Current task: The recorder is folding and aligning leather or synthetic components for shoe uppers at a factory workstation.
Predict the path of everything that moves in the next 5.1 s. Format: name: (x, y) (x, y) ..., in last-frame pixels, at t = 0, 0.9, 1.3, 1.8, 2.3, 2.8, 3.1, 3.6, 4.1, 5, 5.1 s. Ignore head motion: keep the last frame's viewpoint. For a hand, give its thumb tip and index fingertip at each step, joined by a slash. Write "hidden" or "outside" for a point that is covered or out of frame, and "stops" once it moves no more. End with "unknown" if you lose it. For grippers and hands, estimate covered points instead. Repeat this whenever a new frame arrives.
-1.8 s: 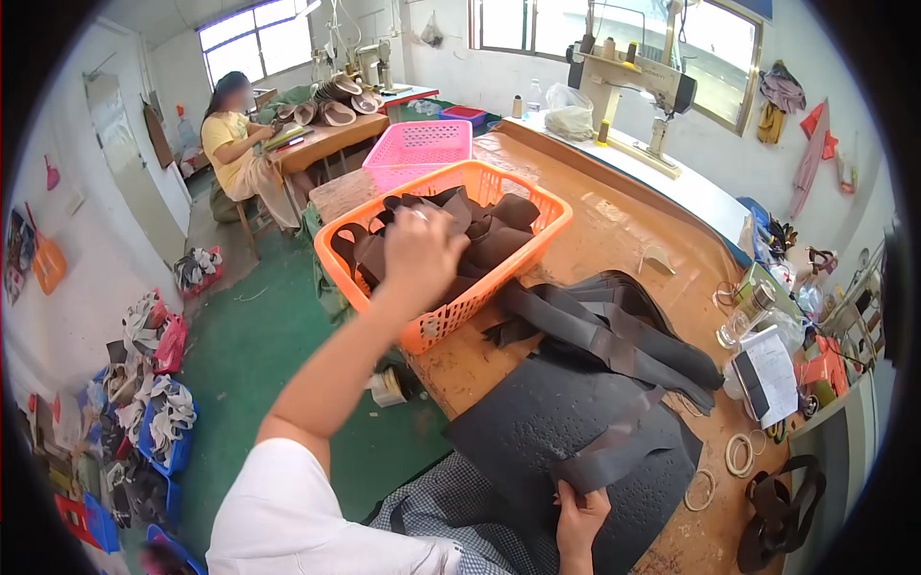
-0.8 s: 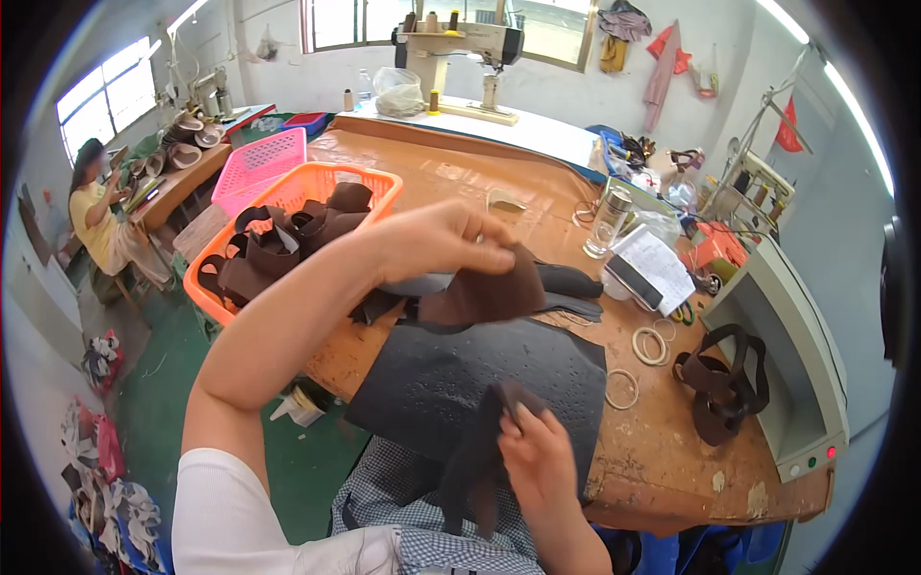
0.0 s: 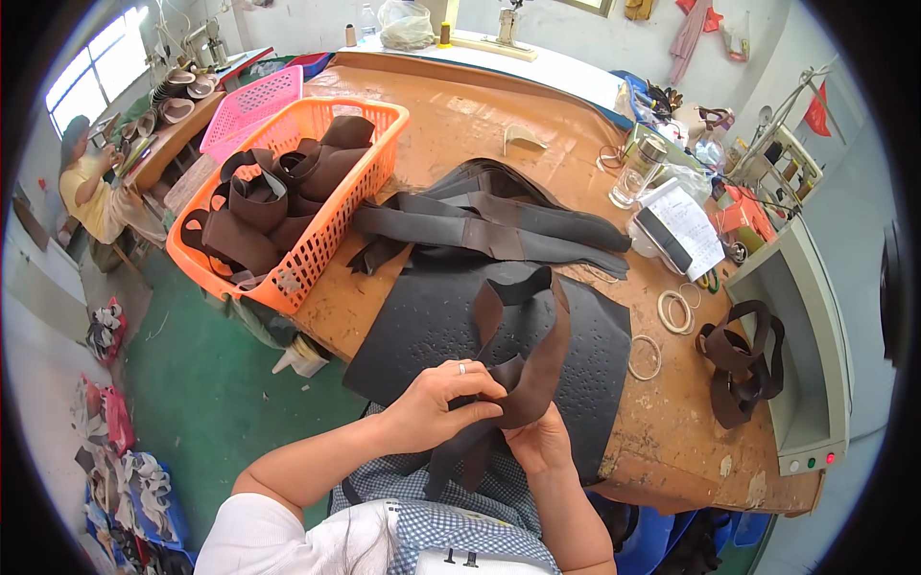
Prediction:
brown leather upper loop: (535, 359) (531, 377) (529, 372) (533, 372) (555, 373) (555, 373) (550, 368) (535, 366) (531, 377) (517, 383) (519, 382)
grey and brown lining strip: (468, 438) (467, 446) (470, 445) (467, 447) (507, 393) (516, 374) (511, 368) (507, 360) (505, 368) (517, 367) (519, 366)
left hand: (495, 412)/(498, 395) (497, 407)/(499, 389) (495, 406)/(499, 389) (485, 405)/(486, 395) (482, 410)/(480, 397) (489, 409)/(480, 400) (480, 402)/(481, 386) (477, 397)/(484, 377) (473, 406)/(484, 384) (473, 407)/(475, 392) (474, 407)/(476, 392)
right hand: (524, 403)/(517, 379) (525, 410)/(509, 390) (520, 410)/(507, 390) (509, 413)/(511, 387) (526, 419)/(559, 374) (539, 412)/(559, 365) (538, 385)/(544, 361) (505, 390)/(517, 368) (542, 378)/(546, 369) (545, 378)/(555, 364) (547, 377)/(555, 364)

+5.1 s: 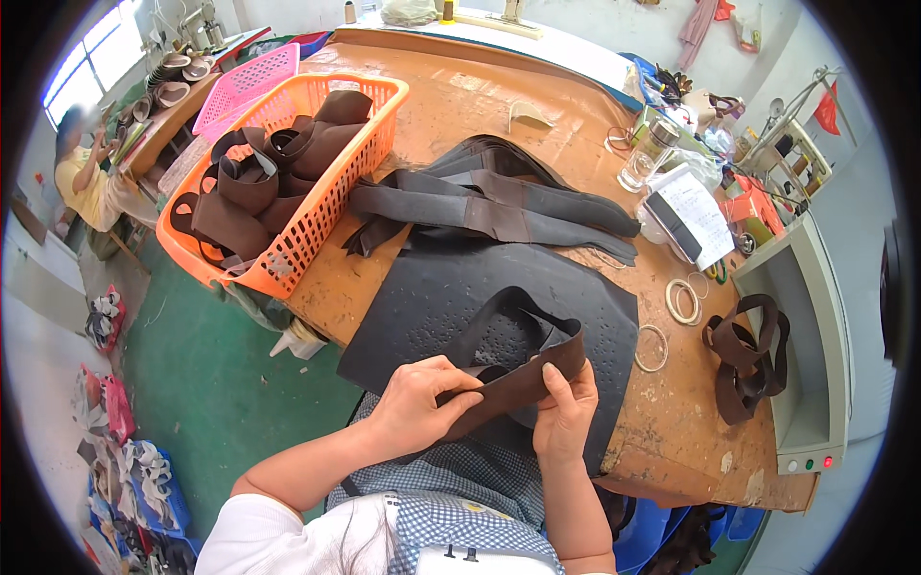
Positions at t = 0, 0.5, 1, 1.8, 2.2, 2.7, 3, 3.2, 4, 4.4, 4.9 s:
brown leather upper loop: (521, 374) (522, 377) (518, 379) (510, 384) (511, 386) (501, 396) (492, 401) (495, 392) (507, 395) stops
grey and brown lining strip: (521, 356) (522, 359) (527, 353) (524, 354) (519, 364) (507, 368) (492, 395) (502, 412) (517, 370) (517, 370) (509, 419)
left hand: (473, 400)/(475, 384) (473, 401)/(476, 387) (480, 413)/(480, 392) (502, 382)/(501, 376) (502, 392)/(501, 377) (493, 380)/(499, 386) (491, 367)/(498, 370) (492, 365)/(494, 363) (501, 392)/(504, 385) (502, 394)/(501, 388) (496, 394)/(495, 388)
right hand: (551, 369)/(559, 355) (549, 370)/(559, 356) (543, 368)/(559, 337) (522, 375)/(533, 358) (531, 379)/(541, 364) (525, 383)/(536, 371) (511, 407)/(514, 375) (493, 403)/(497, 368) (523, 382)/(530, 352) (520, 378)/(533, 360) (526, 378)/(530, 364)

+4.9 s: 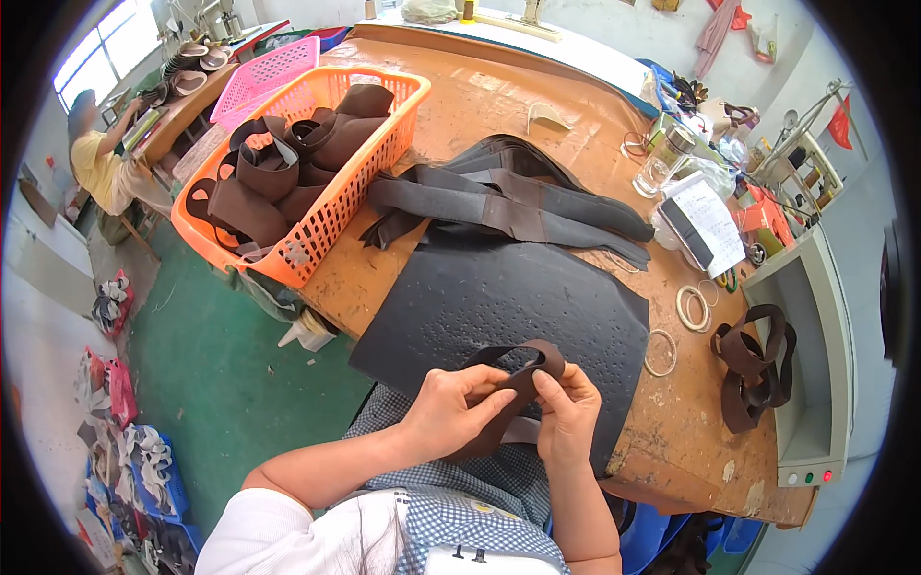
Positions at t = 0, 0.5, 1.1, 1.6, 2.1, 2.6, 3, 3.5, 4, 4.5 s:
brown leather upper loop: (515, 391) (520, 394) (521, 399) (515, 404) (510, 410) (520, 324) (539, 326) (542, 336) (541, 335) (488, 333)
grey and brown lining strip: (521, 417) (520, 420) hidden hidden hidden (518, 351) (538, 329) (555, 337) (529, 296) (507, 324)
left hand: (509, 391)/(509, 385) (511, 396)/(512, 385) (516, 393)/(517, 384) (517, 386)/(516, 378) (516, 389)/(513, 382) (489, 389)/(495, 378) (511, 391)/(523, 379) (494, 378)/(490, 358) (470, 361)/(491, 361) (487, 367)/(502, 368)
right hand: (539, 376)/(544, 363) (543, 375)/(546, 365) (541, 379)/(547, 372) (538, 372)/(546, 370) (529, 363)/(561, 344) (622, 240)/(629, 227) (539, 400)/(549, 358) (536, 422)/(543, 403) (512, 419)/(521, 402) (496, 432)/(514, 416)

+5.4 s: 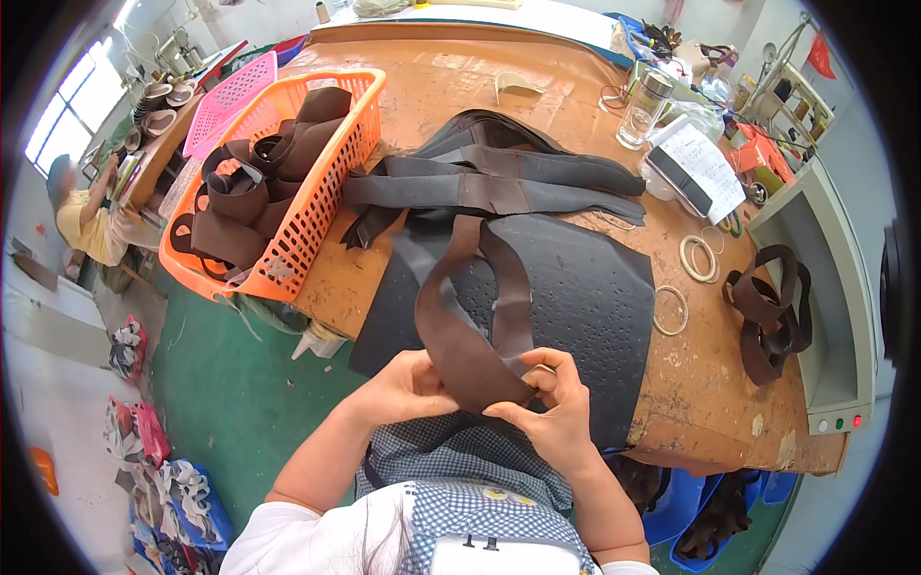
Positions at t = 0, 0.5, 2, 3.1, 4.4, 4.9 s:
grey and brown lining strip: (453, 295) (473, 330) (477, 332) (479, 294) (487, 304) (471, 303)
left hand: (461, 405)/(474, 367) (470, 399)/(480, 370) (486, 377)/(488, 366) (484, 355)/(484, 335) (469, 354)/(467, 344) (460, 347)/(454, 345)
right hand: (488, 410)/(523, 359) (481, 424)/(495, 408) (506, 383)/(508, 375) (516, 387)/(516, 377) (495, 377)/(490, 364) (492, 382)/(489, 372)

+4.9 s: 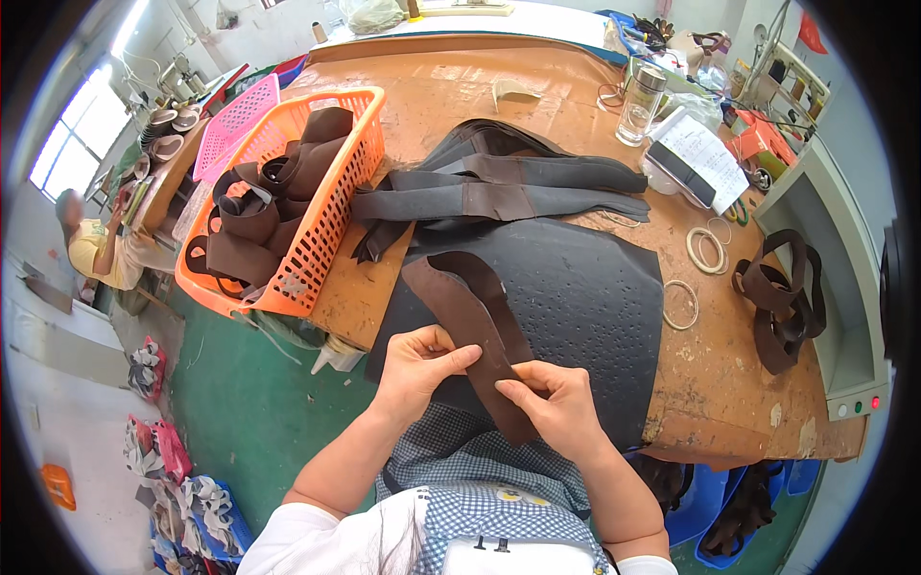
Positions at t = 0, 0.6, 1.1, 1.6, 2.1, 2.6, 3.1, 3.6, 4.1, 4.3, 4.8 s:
brown leather upper loop: (475, 338) (480, 351) (483, 371) (492, 384) (490, 382) (496, 388) (493, 387) (497, 385) (485, 226) (549, 286) (557, 328)
grey and brown lining strip: (479, 309) (463, 309) (459, 319) (470, 326) (469, 331) hidden hidden hidden hidden hidden (573, 374)
left hand: (471, 353)/(466, 351) (485, 378)/(482, 367) (464, 358)/(464, 339) (480, 378)/(479, 355) (463, 360)/(460, 335) (462, 359)/(460, 343) (454, 350)/(450, 347) (471, 344)/(468, 336) (549, 292)/(566, 280) (525, 402)/(538, 373) (509, 419)/(526, 395)
right hand: (504, 385)/(501, 375) (504, 371)/(508, 370) (502, 392)/(507, 392) (504, 383)/(506, 386) (504, 394)/(505, 395) (494, 389)/(495, 382) (497, 385)/(495, 381) (501, 381)/(502, 380) (579, 370)/(573, 361) (564, 371)/(554, 351) (562, 414)/(554, 394)

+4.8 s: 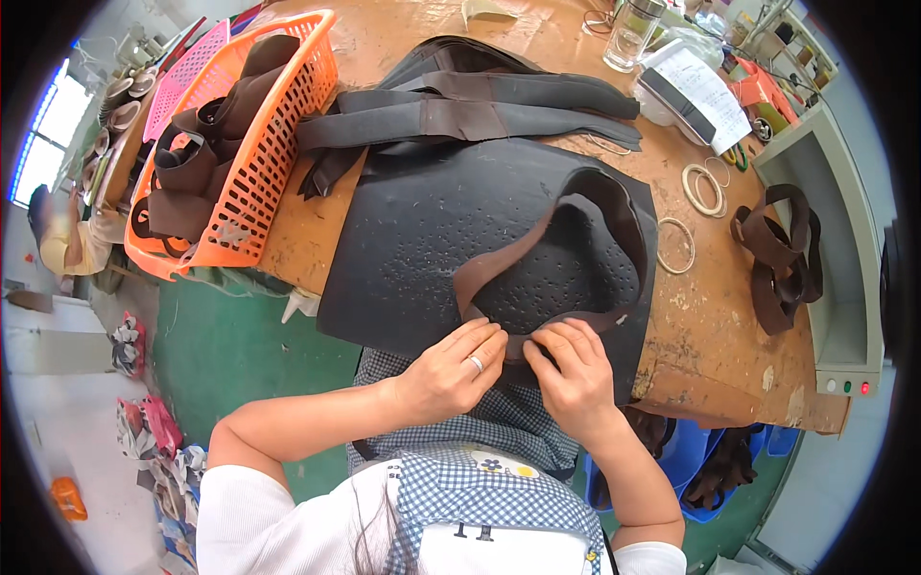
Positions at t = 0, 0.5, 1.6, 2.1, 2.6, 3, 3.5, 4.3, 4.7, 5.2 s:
brown leather upper loop: (535, 266) (536, 266) (539, 269) (542, 273) (539, 268) (538, 268) (540, 267) (603, 278) (595, 326) (568, 341)
grey and brown lining strip: (554, 319) (554, 325) (554, 329) (557, 327) (549, 326) (554, 326) (555, 323) (588, 319) hidden hidden
left hand: (482, 371)/(499, 343) (475, 373)/(499, 344) (478, 369)/(502, 343) (475, 366)/(499, 345) (482, 367)/(496, 347) (478, 368)/(499, 345) (478, 372)/(507, 344) (540, 362)/(549, 350) (596, 312)/(618, 238) (553, 251)/(563, 241)
right hand: (541, 365)/(532, 342) (535, 375)/(531, 352) (536, 374)/(528, 351) (524, 375)/(527, 351) (530, 367)/(527, 353) (534, 369)/(527, 351) (540, 379)/(528, 356) (610, 322)/(611, 309) (657, 264)/(679, 242) (611, 266)/(621, 281)

